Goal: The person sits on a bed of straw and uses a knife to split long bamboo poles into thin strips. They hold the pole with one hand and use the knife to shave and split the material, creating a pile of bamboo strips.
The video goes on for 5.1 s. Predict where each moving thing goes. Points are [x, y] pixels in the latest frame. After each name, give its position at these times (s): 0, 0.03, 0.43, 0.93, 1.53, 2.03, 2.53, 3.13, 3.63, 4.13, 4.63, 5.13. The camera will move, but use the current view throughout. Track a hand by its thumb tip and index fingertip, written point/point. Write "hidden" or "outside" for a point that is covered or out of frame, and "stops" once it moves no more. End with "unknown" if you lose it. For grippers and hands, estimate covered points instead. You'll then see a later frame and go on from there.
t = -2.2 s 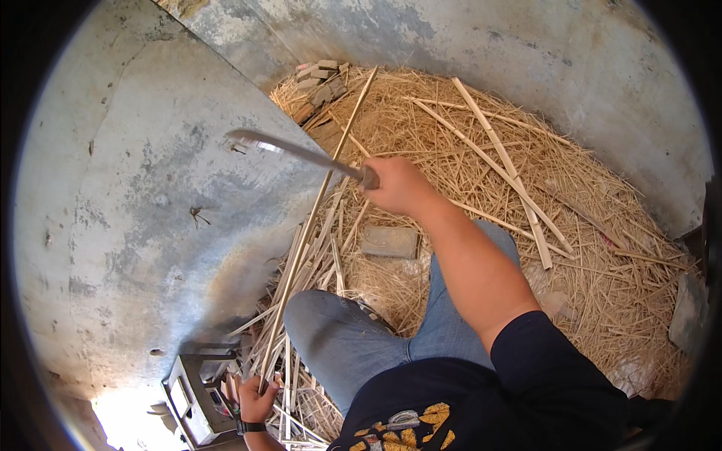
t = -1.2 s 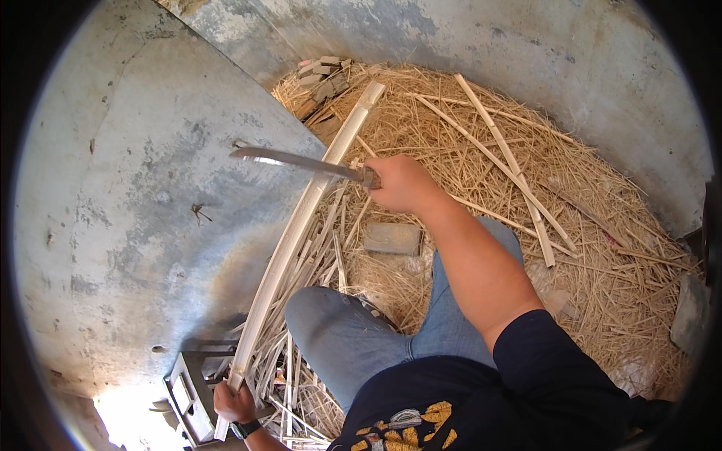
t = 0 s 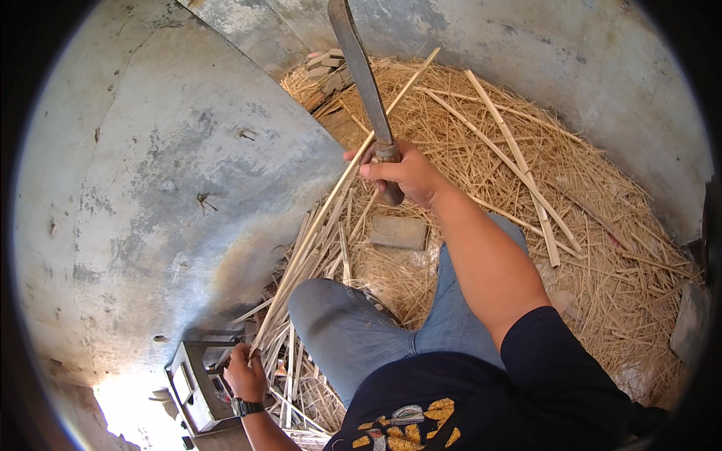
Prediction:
long curved knife: [370, 96] [370, 96] [305, 157] [333, 119] [353, 109] [359, 87] [337, 113] [333, 111] [320, 131] [325, 132] [349, 95] [330, 115]
long split bamboo slat: [329, 203] [329, 203] [320, 220] [311, 212] [323, 224] [291, 211] [297, 218] [292, 216] [291, 212] [300, 235] [297, 231] [287, 215]
left hand: [253, 354]/[248, 352] [254, 353]/[249, 351] [254, 354]/[253, 350] [264, 361]/[253, 365] [270, 366]/[252, 370] [257, 375]/[244, 369] [269, 381]/[255, 379] [274, 384]/[258, 391] [264, 372]/[248, 376] [244, 366]/[238, 373] [251, 374]/[239, 377] [256, 381]/[248, 384]
right hand: [363, 172]/[359, 164] [363, 171]/[359, 164] [351, 201]/[363, 192] [372, 171]/[380, 163] [379, 162]/[391, 156] [385, 147]/[394, 145] [379, 163]/[387, 155] [378, 164]/[385, 155] [382, 172]/[380, 161] [379, 175]/[379, 161] [379, 161]/[386, 152] [375, 165]/[380, 160]

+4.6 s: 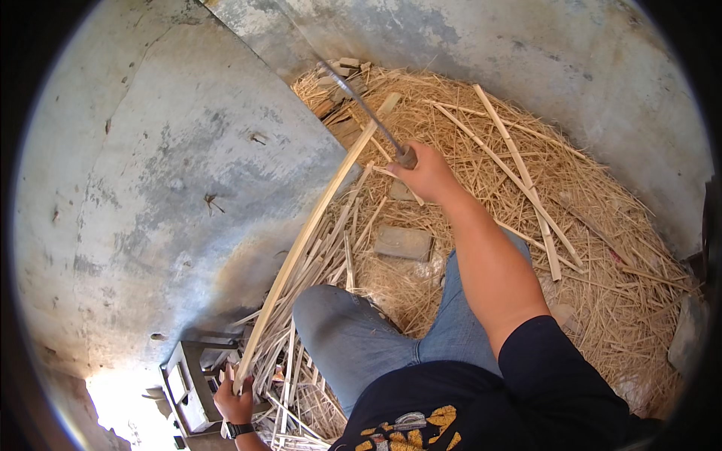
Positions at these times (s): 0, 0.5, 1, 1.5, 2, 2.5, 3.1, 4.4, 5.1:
long curved knife: [363, 106] [344, 124] [355, 118] [341, 134] [318, 161] [321, 159] [287, 231] [308, 208] [372, 170]
long split bamboo slat: [303, 237] [294, 220] [305, 234] [308, 224] [305, 217] [311, 211] [284, 175] [334, 203] [312, 192]
left hand: [250, 377]/[237, 379] [255, 384]/[246, 387] [258, 390]/[245, 392] [264, 385]/[250, 387] [272, 379]/[257, 383] [282, 370]/[265, 365] [288, 342]/[270, 340] [308, 342]/[287, 343] [296, 341]/[277, 348]
right hand: [389, 172]/[397, 163] [386, 175]/[391, 171] [389, 170]/[395, 163] [386, 183]/[385, 174] [372, 202]/[373, 191] [381, 199]/[380, 187] [363, 234]/[360, 227] [378, 225]/[372, 214] [371, 207]/[375, 197]

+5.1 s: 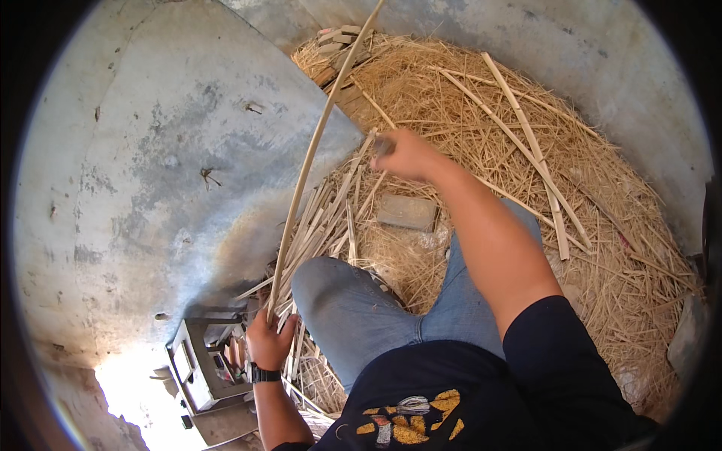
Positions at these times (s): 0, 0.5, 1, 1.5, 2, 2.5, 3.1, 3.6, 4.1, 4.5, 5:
long curved knife: [372, 135] [312, 158] [309, 151] [296, 193] [322, 100] [327, 106] [289, 217] [292, 166] [289, 184] [291, 164] [286, 197]
long split bamboo slat: [309, 160] [330, 172] [320, 171] [323, 173] [301, 169] [296, 172] [313, 169] [303, 169] [315, 164] [299, 147] [324, 151]
left hand: [294, 317]/[276, 325] [303, 330]/[281, 332] [289, 339]/[268, 344] [294, 356]/[278, 354] [256, 321]/[281, 354] [260, 321]/[282, 352] [248, 331]/[247, 345] [238, 342]/[243, 352] [264, 302]/[254, 305] [262, 284]/[251, 290] [279, 292]/[269, 297]
right hand: [372, 175]/[376, 164] [379, 179]/[378, 169] [384, 172]/[377, 162] [375, 186]/[367, 177] [377, 158]/[378, 151] [372, 158]/[377, 153] [363, 194]/[361, 187] [369, 180]/[369, 169] [370, 192]/[366, 183] [369, 187]/[368, 177] [363, 199]/[362, 190]

